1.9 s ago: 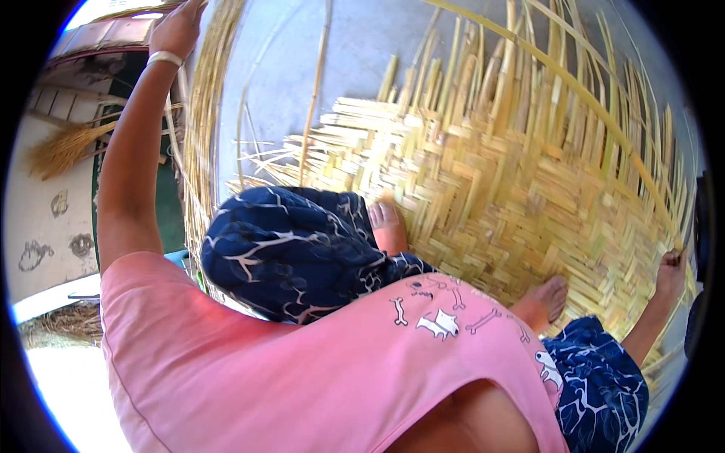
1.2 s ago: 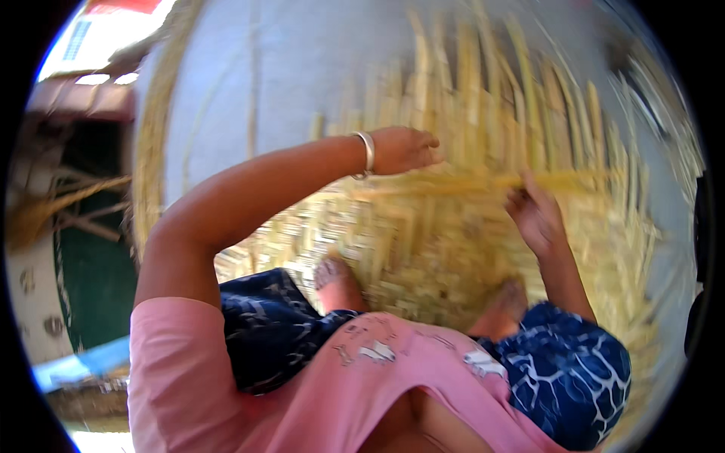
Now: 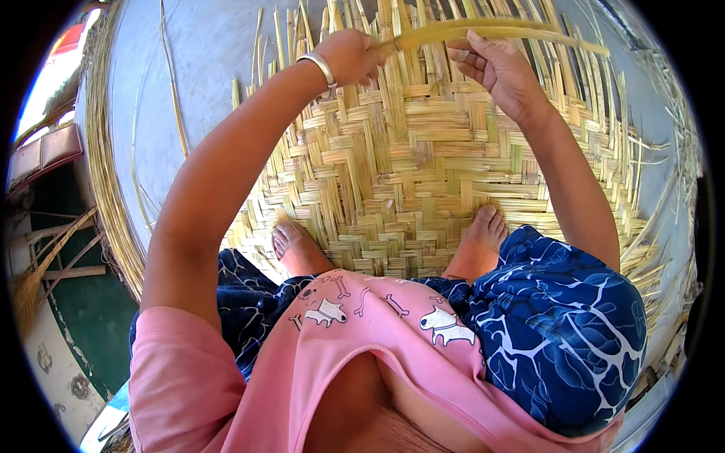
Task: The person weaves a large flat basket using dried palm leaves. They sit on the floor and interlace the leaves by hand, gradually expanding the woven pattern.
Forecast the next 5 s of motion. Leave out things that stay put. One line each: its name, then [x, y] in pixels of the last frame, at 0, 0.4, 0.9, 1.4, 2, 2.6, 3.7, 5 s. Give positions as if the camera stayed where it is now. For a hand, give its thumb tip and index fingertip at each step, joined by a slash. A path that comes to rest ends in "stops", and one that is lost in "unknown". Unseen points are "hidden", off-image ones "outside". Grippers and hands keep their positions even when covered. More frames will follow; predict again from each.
long dried palm leaf strips: [391, 45] [362, 30] [367, 21] [384, 13] [387, 20] [370, 45] [437, 18] [450, 67]
left hand: [386, 55]/[378, 65] [371, 43]/[375, 46] [373, 38]/[381, 42] [382, 38]/[378, 49] [382, 43]/[380, 45] [362, 36]/[365, 33] [383, 41]/[385, 48] [363, 77]/[348, 90]
right hand: [473, 36]/[460, 35] [449, 44]/[446, 39] [437, 47]/[449, 47] [438, 38]/[436, 33] [412, 27]/[417, 33] [401, 21]/[402, 20] [455, 1]/[439, 4] [507, 65]/[507, 62]

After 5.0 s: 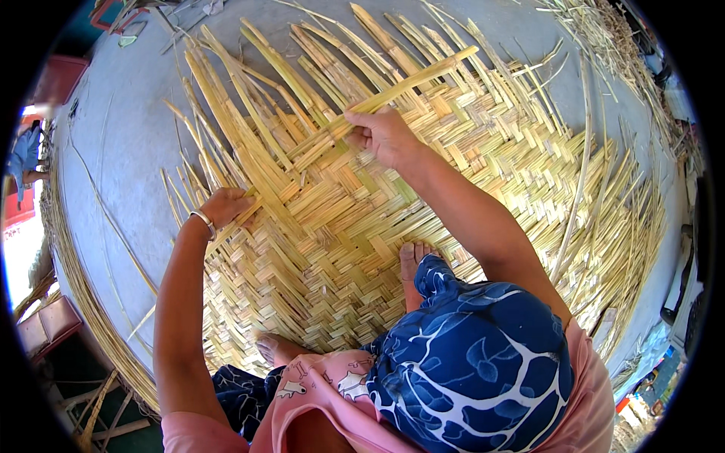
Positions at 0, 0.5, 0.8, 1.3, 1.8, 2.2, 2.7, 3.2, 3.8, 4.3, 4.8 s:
long dried palm leaf strips: [308, 149] [321, 146] [308, 156] [304, 162] [317, 143] [269, 149] [267, 153] [267, 152] [272, 150] [296, 137] [306, 138]
left hand: [253, 198]/[249, 215] [249, 203]/[241, 215] [250, 199]/[241, 214] [282, 176]/[273, 168] [326, 155]/[311, 156] [302, 148]/[297, 160] [302, 147]/[298, 162] [300, 148]/[300, 155] [304, 144]/[302, 153] [310, 151]/[302, 151] [315, 154]/[310, 148]
right hand: [349, 114]/[350, 110] [392, 89]/[388, 91] [397, 92]/[396, 91] [407, 94]/[403, 93] [368, 72]/[361, 76] [302, 104]/[311, 93] [295, 100]/[304, 93] [298, 105]/[306, 87] [290, 113]/[292, 105] [297, 123]/[291, 116] [313, 92]/[304, 87]

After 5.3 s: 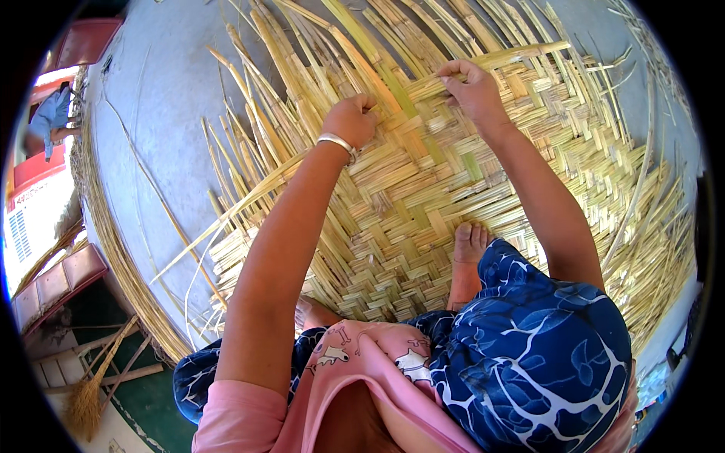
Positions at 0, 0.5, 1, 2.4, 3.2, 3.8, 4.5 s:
long dried palm leaf strips: [383, 102] [404, 88] [437, 79] [424, 69] [427, 69] [410, 66] [401, 67]
left hand: [375, 115]/[370, 105] [402, 99]/[390, 78] [433, 85]/[415, 77] [431, 76]/[412, 82] [432, 77]/[414, 83] [422, 72]/[409, 77] [418, 72]/[408, 78]
right hand: [443, 78]/[438, 75] [455, 70]/[446, 63] [491, 75]/[485, 70] [447, 56]/[451, 45] [442, 66]/[439, 44] [449, 51]/[439, 41] [444, 42]/[439, 37]

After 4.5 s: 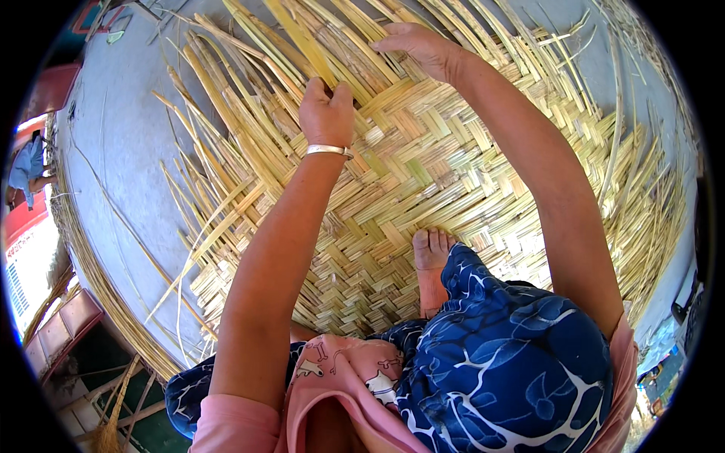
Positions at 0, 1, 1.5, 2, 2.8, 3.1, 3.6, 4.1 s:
long dried palm leaf strips: [330, 82] [349, 79] [357, 79] [363, 82] stops
left hand: [347, 84]/[340, 91] [360, 83]/[343, 89] [364, 86]/[349, 90] [368, 89]/[354, 92] [365, 92]/[355, 90] [366, 88]/[358, 93] [365, 86]/[359, 93] [363, 83]/[358, 93]
right hand: [372, 45]/[369, 39] [368, 54]/[372, 41] [374, 53]/[382, 36] [384, 56]/[386, 37] [385, 57]/[391, 45] [383, 56]/[390, 45] [383, 56]/[388, 50] [383, 56]/[388, 51]

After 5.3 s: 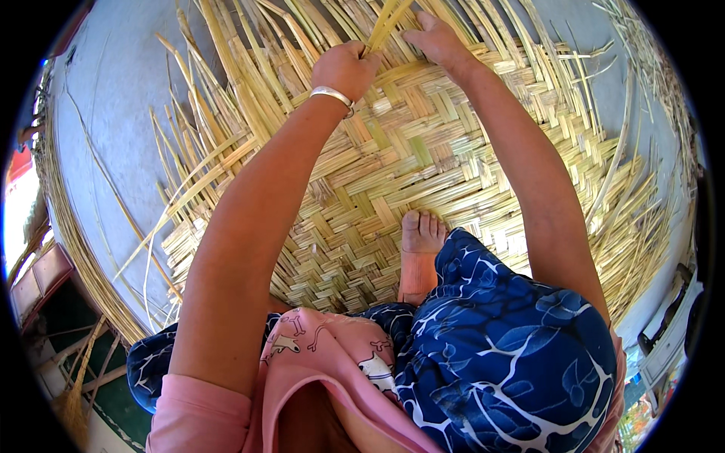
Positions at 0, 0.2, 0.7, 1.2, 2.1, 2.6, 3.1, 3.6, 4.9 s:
long dried palm leaf strips: [372, 49] [365, 48] [346, 50] [345, 50] [392, 55] [387, 52] [388, 54] [378, 62] [392, 61]
left hand: [377, 56]/[366, 59] [370, 55]/[358, 62] [358, 55]/[348, 59] [358, 56]/[351, 61] [389, 62]/[371, 68] [382, 56]/[373, 61] [378, 66]/[366, 61] [372, 75]/[365, 54] [392, 84]/[384, 49]
right hand: [402, 33]/[408, 17] [401, 31]/[407, 16] [396, 25]/[395, 24] [399, 23]/[394, 20] [463, 25]/[458, 18] [453, 22]/[446, 13] [451, 22]/[443, 14] [458, 36]/[451, 31] [462, 62]/[453, 55]

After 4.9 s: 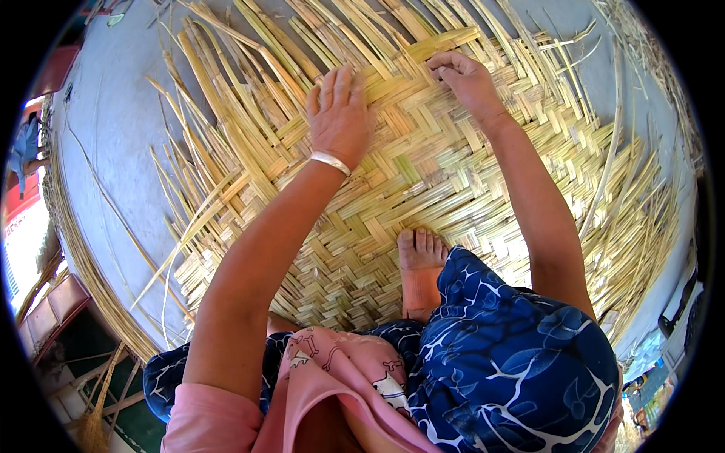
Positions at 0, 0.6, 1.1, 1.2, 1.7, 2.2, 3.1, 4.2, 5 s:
long dried palm leaf strips: [369, 82] [364, 73] [359, 75] [353, 77] [350, 92] [347, 94] [348, 92] [349, 91] [337, 99]
left hand: [372, 105]/[359, 72] [408, 57]/[408, 49] [416, 58]/[415, 41] [412, 60]/[412, 43] [419, 91]/[419, 67] [418, 108]/[418, 82] [413, 88]/[412, 79] [412, 86]/[411, 79] [402, 88]/[396, 87]
right hand: [439, 71]/[430, 65] [450, 62]/[437, 55] [452, 58]/[440, 53] [451, 59]/[438, 53] [447, 63]/[439, 58] [444, 67]/[435, 62] [442, 71]/[436, 65] stops

